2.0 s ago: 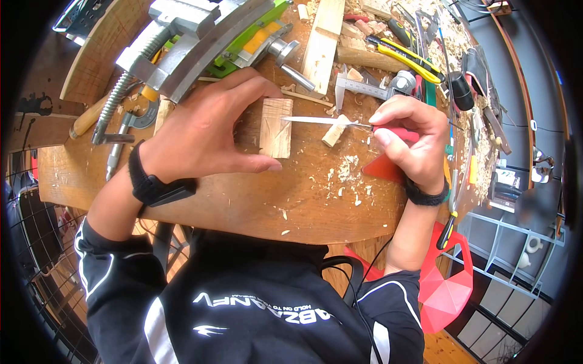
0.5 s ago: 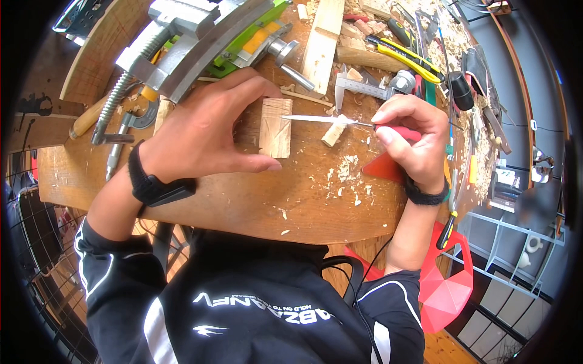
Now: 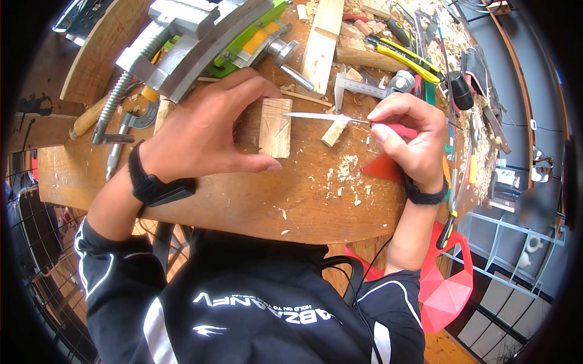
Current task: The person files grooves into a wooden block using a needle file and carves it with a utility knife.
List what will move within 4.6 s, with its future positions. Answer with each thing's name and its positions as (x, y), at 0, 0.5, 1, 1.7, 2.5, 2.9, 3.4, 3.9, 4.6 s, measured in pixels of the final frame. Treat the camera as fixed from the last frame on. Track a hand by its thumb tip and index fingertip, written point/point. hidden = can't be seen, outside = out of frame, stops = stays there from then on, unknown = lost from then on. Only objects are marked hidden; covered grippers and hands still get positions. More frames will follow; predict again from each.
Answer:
red-handled needle file: (352, 120) (351, 119) (359, 111) (394, 60) (381, 64) (379, 73) (369, 92) (361, 111) (362, 116)
right hand: (378, 130)/(375, 118) (376, 129)/(374, 117) (385, 118)/(389, 110) (439, 84)/(421, 69) (421, 81)/(407, 64) (432, 82)/(411, 67) (441, 93)/(410, 78) (429, 107)/(397, 90) (394, 121)/(373, 108)

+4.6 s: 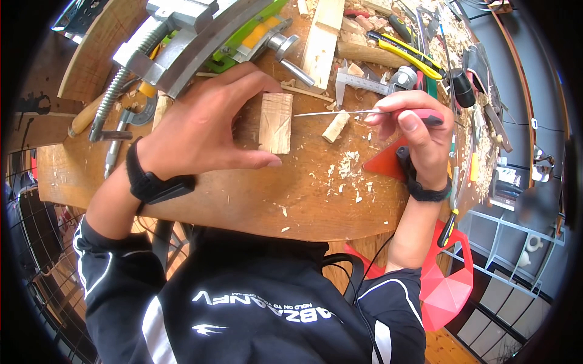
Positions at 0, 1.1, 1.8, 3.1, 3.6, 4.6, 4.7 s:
red-handled needle file: (364, 112) (352, 122) (352, 125) (359, 122) (357, 119) stops
right hand: (396, 117)/(375, 104) (387, 130)/(365, 119) (388, 131)/(367, 122) (388, 128)/(369, 121) (389, 126)/(369, 117) stops

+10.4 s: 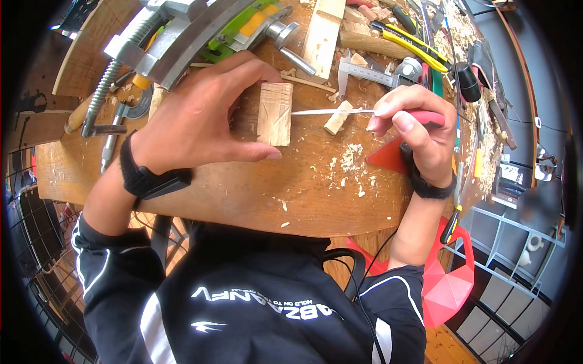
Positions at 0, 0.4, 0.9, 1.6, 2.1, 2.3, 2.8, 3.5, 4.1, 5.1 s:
red-handled needle file: (366, 111) (356, 112) (345, 114) (352, 110) (361, 110) (363, 110) (361, 109) (347, 113) (362, 111) (353, 118)

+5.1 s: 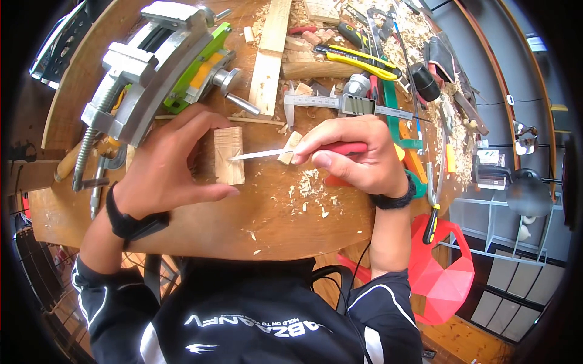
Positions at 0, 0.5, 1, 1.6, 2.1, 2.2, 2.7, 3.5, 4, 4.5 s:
red-handled needle file: (291, 151) (299, 148) (299, 147) (295, 144) (303, 139) (304, 142) (300, 148) (343, 116) (338, 117) (343, 73)
right hand: (317, 157)/(303, 150) (324, 152)/(310, 147) (324, 151)/(310, 146) (320, 149)/(306, 144) (328, 141)/(315, 138) (329, 144)/(316, 141) (327, 150)/(312, 148) (359, 107)/(348, 118) (365, 106)/(346, 107) (362, 88)/(363, 80)

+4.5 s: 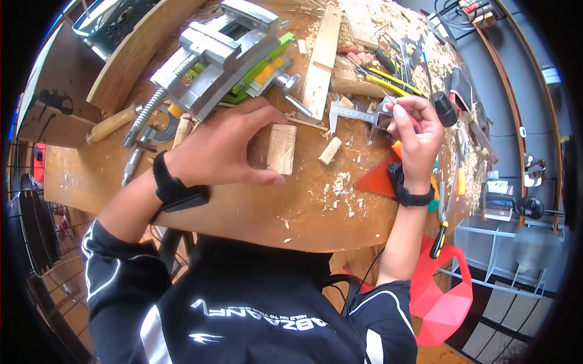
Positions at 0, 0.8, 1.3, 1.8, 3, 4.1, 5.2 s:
red-handled needle file: (383, 94) (338, 151) (331, 160) (324, 160) (325, 158) (345, 143) (330, 146)
left hand: (274, 176)/(281, 122) (262, 176)/(298, 128) unknown
right hand: (396, 108)/(398, 101) (363, 153)/(348, 147) (360, 162)/(340, 155) (358, 163)/(333, 155) (358, 160)/(334, 154) (363, 145)/(352, 137) (347, 147)/(333, 142)

